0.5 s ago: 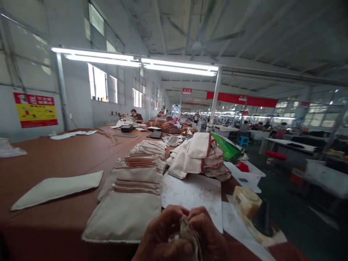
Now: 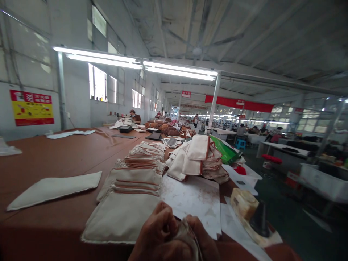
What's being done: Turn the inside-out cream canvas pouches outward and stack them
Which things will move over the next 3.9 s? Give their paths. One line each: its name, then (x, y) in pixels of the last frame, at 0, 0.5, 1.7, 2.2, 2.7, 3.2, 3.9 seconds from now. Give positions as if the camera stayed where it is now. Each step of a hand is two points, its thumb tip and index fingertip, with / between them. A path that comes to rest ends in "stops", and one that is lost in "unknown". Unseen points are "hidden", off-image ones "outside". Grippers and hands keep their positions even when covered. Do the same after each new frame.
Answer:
cream canvas pouch: (186, 239) (177, 255) outside outside outside outside outside

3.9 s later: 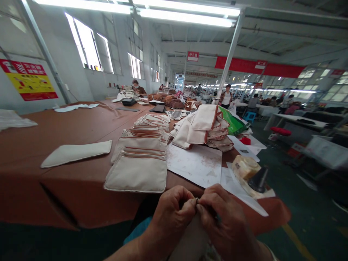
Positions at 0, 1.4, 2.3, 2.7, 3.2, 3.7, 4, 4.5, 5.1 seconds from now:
cream canvas pouch: (191, 238) (202, 253) (193, 257) (195, 254) (201, 240) (200, 231) (200, 232) (201, 233) (198, 240)
left hand: (193, 200)/(193, 209) (198, 217)/(198, 224) (200, 217)/(201, 222) (206, 220)/(209, 217) (201, 218)/(210, 225) (193, 209)/(196, 214) (192, 206)/(192, 214) (197, 206)/(197, 211) (200, 214)/(198, 222)
right hand: (203, 208)/(201, 211) (209, 217)/(208, 223) (211, 220)/(210, 225) (216, 219)/(213, 226) (214, 216)/(211, 215) (204, 202)/(207, 212) (198, 202)/(203, 211) (199, 202)/(204, 212) (200, 208)/(204, 216)

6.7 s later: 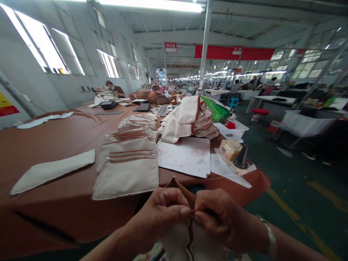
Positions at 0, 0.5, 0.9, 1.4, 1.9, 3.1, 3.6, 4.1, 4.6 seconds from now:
cream canvas pouch: (189, 236) (194, 227) (192, 225) (188, 233) (187, 242) outside (162, 218) (166, 224) (170, 223)
left hand: (191, 210)/(186, 219) (186, 219)/(178, 203) (178, 203)/(183, 208) (189, 209)/(178, 221) (190, 215)/(186, 221) (149, 205)/(151, 238) (161, 192)/(166, 190) (174, 199)/(170, 207) (168, 205)/(170, 208)
right hand: (196, 214)/(203, 221) (189, 199)/(194, 209) (188, 199)/(186, 206) (187, 202)/(191, 211) (185, 214)/(203, 222) outside (186, 191)/(183, 193) (179, 199)/(176, 198) (176, 203)/(174, 206)

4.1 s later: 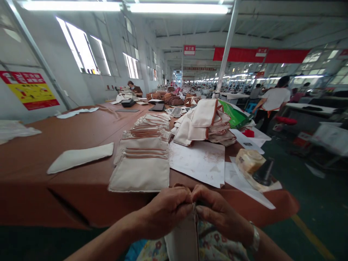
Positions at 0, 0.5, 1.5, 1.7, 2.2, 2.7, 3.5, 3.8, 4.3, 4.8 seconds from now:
cream canvas pouch: (183, 233) (186, 232) (185, 242) (188, 241) (189, 244) (186, 248) (191, 251) (190, 249) (188, 252) (190, 250)
left hand: (192, 207)/(187, 215) (184, 212)/(185, 215) (183, 214)/(185, 214) (184, 217)/(184, 217) (191, 218)/(185, 225) (195, 222)/(189, 224) (192, 217)/(184, 231) (190, 218)/(185, 231) (186, 219)/(182, 234) (192, 218)/(187, 236)
right hand: (198, 208)/(193, 206) (195, 211)/(191, 215) (190, 218)/(194, 222) (191, 219)/(191, 224) (190, 232)/(197, 235) (195, 222)/(195, 227) (188, 224)/(196, 226) (191, 217)/(196, 231) (189, 221)/(195, 230) (192, 215)/(196, 231)

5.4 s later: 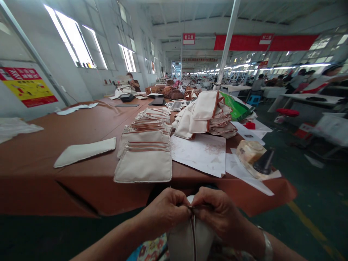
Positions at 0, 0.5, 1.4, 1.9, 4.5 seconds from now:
cream canvas pouch: (191, 233) (193, 230) (189, 236) (197, 229) (204, 100)
left hand: (190, 215)/(188, 219) (200, 214)/(193, 221) (202, 210)/(193, 219) (186, 209)/(193, 211) (158, 156)/(157, 152)
right hand: (196, 211)/(194, 214) (209, 230)/(194, 223) (202, 204)/(201, 217) (199, 206)/(202, 220) (197, 136)/(198, 138)

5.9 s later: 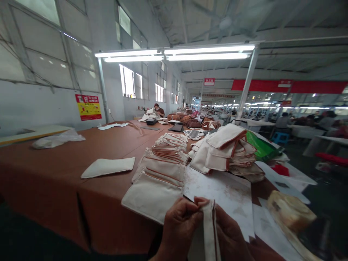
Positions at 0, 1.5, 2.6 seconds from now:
cream canvas pouch: (206, 232) outside outside
left hand: (203, 214)/(199, 218) outside outside

